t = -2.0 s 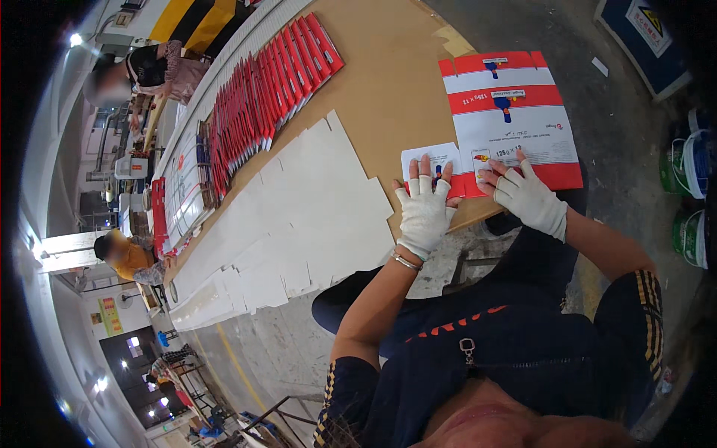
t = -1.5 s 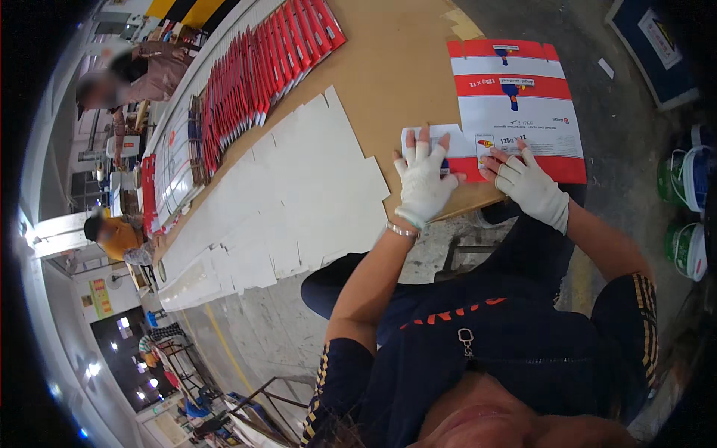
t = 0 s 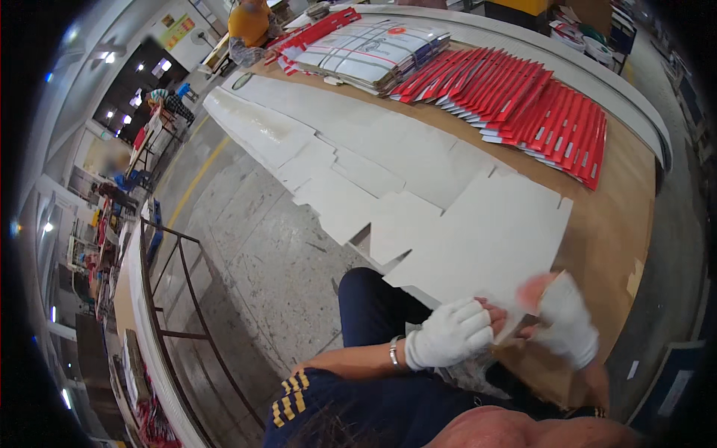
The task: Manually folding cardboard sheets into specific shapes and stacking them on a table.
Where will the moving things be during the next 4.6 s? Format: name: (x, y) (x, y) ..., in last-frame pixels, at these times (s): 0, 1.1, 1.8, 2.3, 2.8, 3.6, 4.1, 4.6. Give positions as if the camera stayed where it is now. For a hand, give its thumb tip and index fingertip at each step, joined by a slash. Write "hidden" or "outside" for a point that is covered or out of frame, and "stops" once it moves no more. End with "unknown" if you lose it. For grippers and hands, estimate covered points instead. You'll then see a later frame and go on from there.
red and white cardboard carton: (476, 246) (550, 332) (579, 374) (569, 338) (574, 330) (569, 344) (584, 350) (580, 343)
left hand: (488, 337)/(501, 323) (526, 370)/(536, 363) (520, 398)/(558, 367) (468, 342)/(489, 336) (507, 322)/(518, 302) (493, 291)/(490, 268) (498, 349)/(533, 327) (501, 342)/(531, 322)
right hand: (542, 305)/(535, 285) (573, 406)/(599, 402) (562, 401)/(567, 396) (577, 386)/(587, 367) (563, 392)/(580, 370) (521, 385)/(539, 362) (538, 380)/(543, 359) (528, 379)/(531, 359)

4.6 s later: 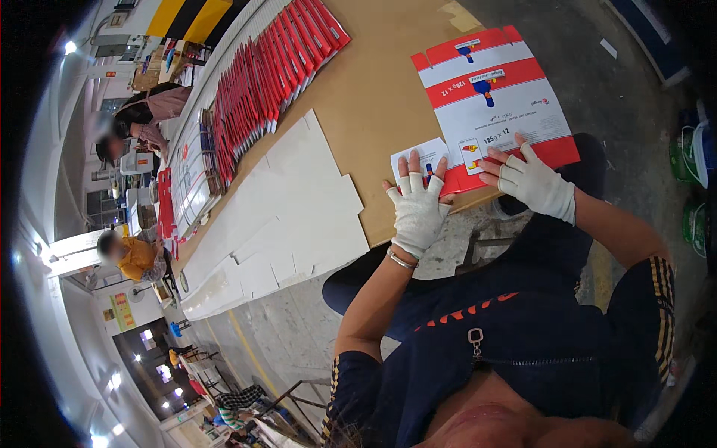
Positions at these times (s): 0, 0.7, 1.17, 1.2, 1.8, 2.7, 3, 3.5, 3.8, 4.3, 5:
red and white cardboard carton: (490, 115) (492, 119) (456, 55) (445, 42) (343, 18) stops
red and white cardboard carton: (308, 190) (308, 190) (308, 190) (308, 190) (316, 192) (460, 148) (468, 137) (522, 124) (454, 131) (460, 119) (478, 135)
left hand: (452, 198)/(443, 160) (452, 144)/(424, 120) (402, 258)/(373, 214) (397, 257)/(372, 218) (382, 236)/(367, 223) (473, 199)/(467, 187) (486, 168)/(472, 144) (526, 211)/(503, 152) (515, 218)/(505, 187) (412, 218)/(411, 210) (395, 235)/(379, 200)
right hand: (507, 188)/(485, 176) (516, 225)/(509, 209) (539, 57)/(530, 38) (523, 39)/(514, 22) (379, 137)/(352, 120) (579, 158)/(580, 130) (585, 145)/(595, 127) (554, 155)/(554, 152) (537, 142)/(523, 122) (553, 138)/(537, 113) (515, 194)/(500, 163)

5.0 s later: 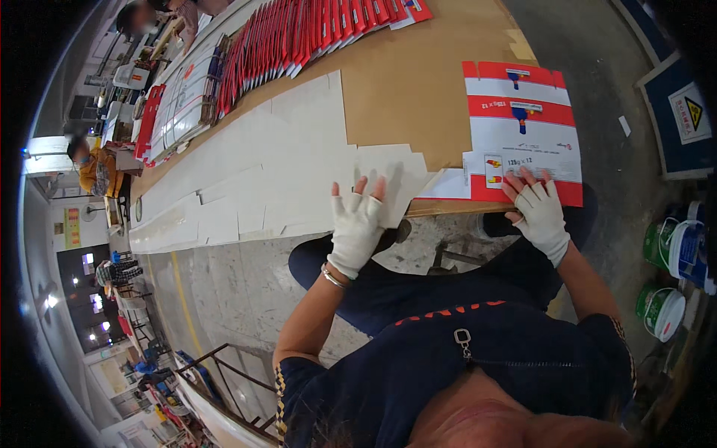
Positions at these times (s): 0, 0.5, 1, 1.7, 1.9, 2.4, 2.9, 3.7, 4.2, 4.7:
red and white cardboard carton: (499, 151) (506, 144) (515, 141) (517, 138) (518, 141) (523, 71) outside outside stops
red and white cardboard carton: hidden hidden (306, 148) (306, 148) (306, 148) (306, 148) (306, 140) (448, 170) (474, 164) (522, 180)
left hand: (381, 218)/(381, 178) (402, 166)/(385, 150) (454, 199)/(457, 158) (466, 176)/(462, 139) (472, 159)/(455, 123) (376, 239)/(367, 196) (340, 232)/(341, 202) (420, 205)/(419, 199) (485, 199)/(481, 176) (518, 227)/(528, 182)
right hand: (509, 216)/(505, 184) (510, 212)/(505, 185) (508, 205)/(491, 184) (512, 217)/(496, 198) (501, 251)/(495, 226) (600, 118)/(588, 103) (421, 3)/outside (579, 207)/(575, 203) (568, 199)/(588, 174) (533, 212)/(531, 198)

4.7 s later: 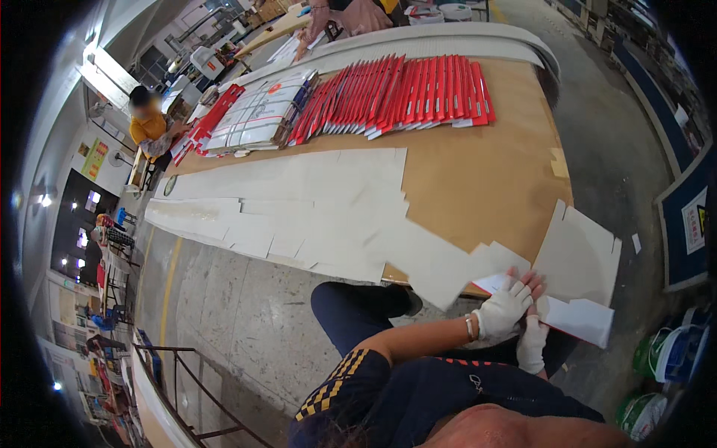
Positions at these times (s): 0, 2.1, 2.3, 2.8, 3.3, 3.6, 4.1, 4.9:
red and white cardboard carton: (532, 280) (524, 239) (529, 238) (532, 244) (535, 239) (544, 255) (543, 147) (477, 96)
red and white cardboard carton: hidden hidden (353, 212) (353, 212) (353, 212) (353, 212) (353, 212) (416, 225)
left hand: (520, 320)/(537, 281) (446, 260)/(444, 228) (456, 274)/(470, 244) (469, 284)/(480, 251) (491, 259)/(490, 223) (508, 270)/(501, 244) (389, 305)/(385, 266) (433, 302)/(433, 283)
right hand: (535, 309)/(536, 297) (522, 292)/(510, 269) (521, 286)/(507, 266) (518, 297)/(506, 282) (520, 306)/(511, 282) (510, 329)/(514, 315) (592, 176)/(586, 164) (477, 266)/(464, 262)

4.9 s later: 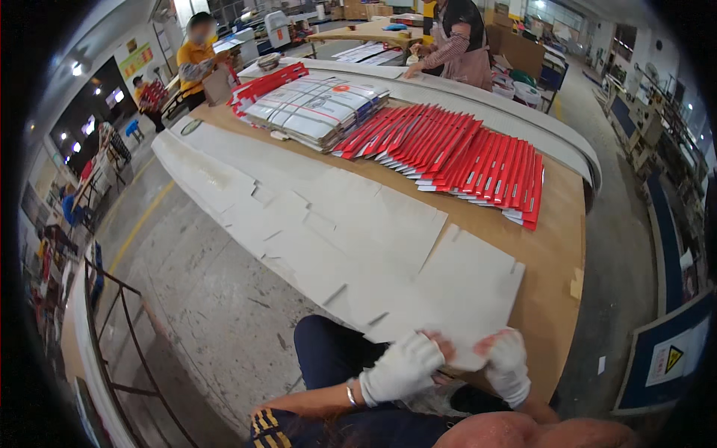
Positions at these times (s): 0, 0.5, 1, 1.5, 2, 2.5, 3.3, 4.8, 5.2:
red and white cardboard carton: (443, 297) (487, 337) (495, 338) (518, 365) (501, 333) (516, 345) stops
left hand: (433, 377)/(441, 359) (449, 350)/(445, 342) (489, 364)/(495, 352) (496, 399)/(522, 368) (439, 390)/(462, 365) (450, 341)/(445, 338) (416, 334)/(427, 297) (457, 369)/(477, 342) (477, 356)/(489, 324)
right hand: (486, 357)/(478, 350) (539, 410)/(543, 405) (543, 394)/(562, 383) (513, 393)/(516, 384) (532, 375)/(535, 357) (541, 386)/(552, 367) (482, 392)/(494, 370) (486, 390)/(484, 371) (483, 398)/(485, 373)

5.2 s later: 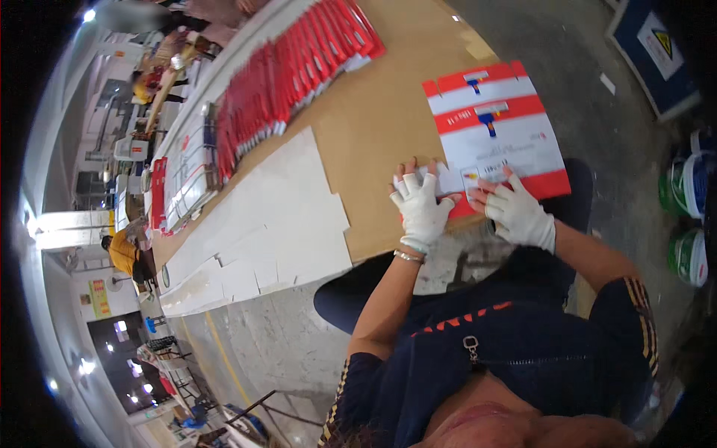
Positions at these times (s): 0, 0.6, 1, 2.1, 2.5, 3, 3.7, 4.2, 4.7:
red and white cardboard carton: (491, 146) (479, 131) (438, 23) hidden hidden hidden hidden hidden hidden
stack of folded red cartons: (286, 78) (286, 78) (286, 78) (258, 111) (252, 120) (250, 113) stops
pile of flat white cardboard sheets: (258, 226) (258, 226) (258, 226) (258, 226) (258, 226) (258, 226) (261, 245) (263, 238) (277, 244)
left hand: (454, 196)/(432, 163) (474, 231)/(465, 198) (286, 153)/(269, 143) (257, 127)/(232, 117) (250, 135)/(228, 125) (226, 354)/(215, 294) (278, 296)/(281, 296) (255, 283)/(261, 284) (270, 291)/(273, 294)
right hand: (499, 226)/(475, 205) (546, 182)/(544, 171) (484, 26)/(475, 16) (266, 90)/(292, 58) (257, 116)/(274, 78) (285, 117)/(295, 103) (293, 179)/(281, 155) (281, 170)/(274, 145) (290, 182)/(282, 155)

